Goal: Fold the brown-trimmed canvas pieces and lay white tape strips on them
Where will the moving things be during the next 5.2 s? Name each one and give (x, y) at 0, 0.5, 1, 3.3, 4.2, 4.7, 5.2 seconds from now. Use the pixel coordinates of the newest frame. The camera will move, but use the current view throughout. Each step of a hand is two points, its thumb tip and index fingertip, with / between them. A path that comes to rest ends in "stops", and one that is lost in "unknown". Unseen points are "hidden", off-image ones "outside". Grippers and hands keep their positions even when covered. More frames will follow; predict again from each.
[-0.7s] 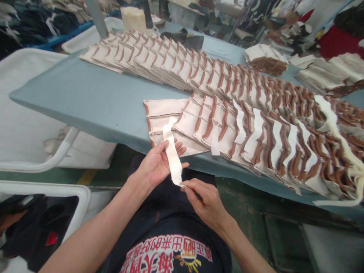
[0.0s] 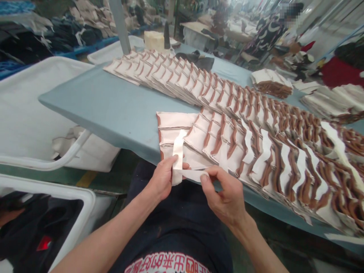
white tape strip: (193, 175) (187, 145) (192, 126) (363, 129) (340, 159) (337, 175) (337, 175)
left hand: (178, 156)/(184, 157) (171, 152)/(182, 168) (181, 155)/(185, 171) unknown
right hand: (205, 175)/(204, 182) (199, 131)/(201, 137) (199, 92)/(201, 100) outside outside outside/(363, 196) (302, 218)/(305, 217)

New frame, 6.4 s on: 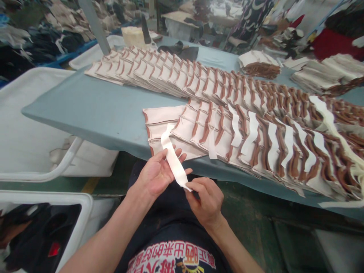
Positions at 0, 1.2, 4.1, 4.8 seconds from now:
bundle of white tape strips: (174, 160) (164, 155) hidden hidden
white tape strip: hidden (180, 172) (213, 26) (224, 32)
right hand: (188, 185)/(186, 188) (183, 171)/(182, 178) outside/(223, 1) outside/(237, 3)

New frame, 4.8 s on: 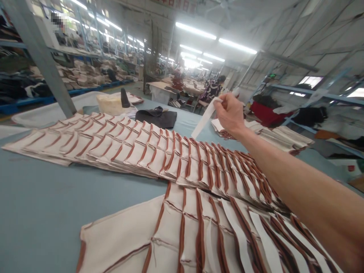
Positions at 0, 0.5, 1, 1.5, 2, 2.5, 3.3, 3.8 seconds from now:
white tape strip: (205, 119) (194, 160) (197, 165) stops
right hand: (216, 101)/(215, 105) (201, 169)/(199, 170) (220, 250)/(214, 229) unknown

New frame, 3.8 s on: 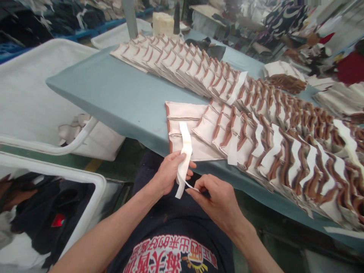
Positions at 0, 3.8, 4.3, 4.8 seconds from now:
bundle of white tape strips: (185, 157) hidden hidden (181, 148)
white tape strip: (189, 185) (278, 51) (257, 80) (255, 91)
right hand: (187, 187)/(196, 195) (307, 33)/(309, 32) (265, 82)/(263, 85) (273, 106)/(272, 102)

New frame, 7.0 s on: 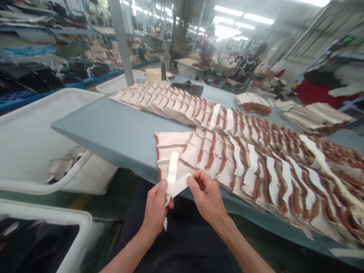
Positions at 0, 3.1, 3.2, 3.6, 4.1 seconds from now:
bundle of white tape strips: (171, 178) hidden (169, 180) (176, 181) (182, 183)
white tape strip: (179, 186) (202, 110) stops
right hand: (190, 176)/(191, 185) (206, 117)/(204, 113) (205, 129)/(203, 125) (194, 191)/(194, 176) (196, 205)/(192, 208)

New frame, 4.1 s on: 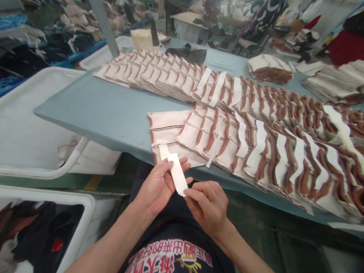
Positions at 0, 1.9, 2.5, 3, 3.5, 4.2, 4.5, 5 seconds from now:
bundle of white tape strips: (175, 170) hidden hidden hidden (166, 154) (176, 161) (174, 161) (170, 160)
white tape strip: hidden (212, 21) (209, 32) (191, 67) (190, 78) stops
right hand: (189, 192)/(185, 195) outside outside (192, 62)/(192, 68) (192, 96)/(190, 82) (190, 183)/(183, 183) (187, 188)/(183, 191) (186, 178)/(184, 186)

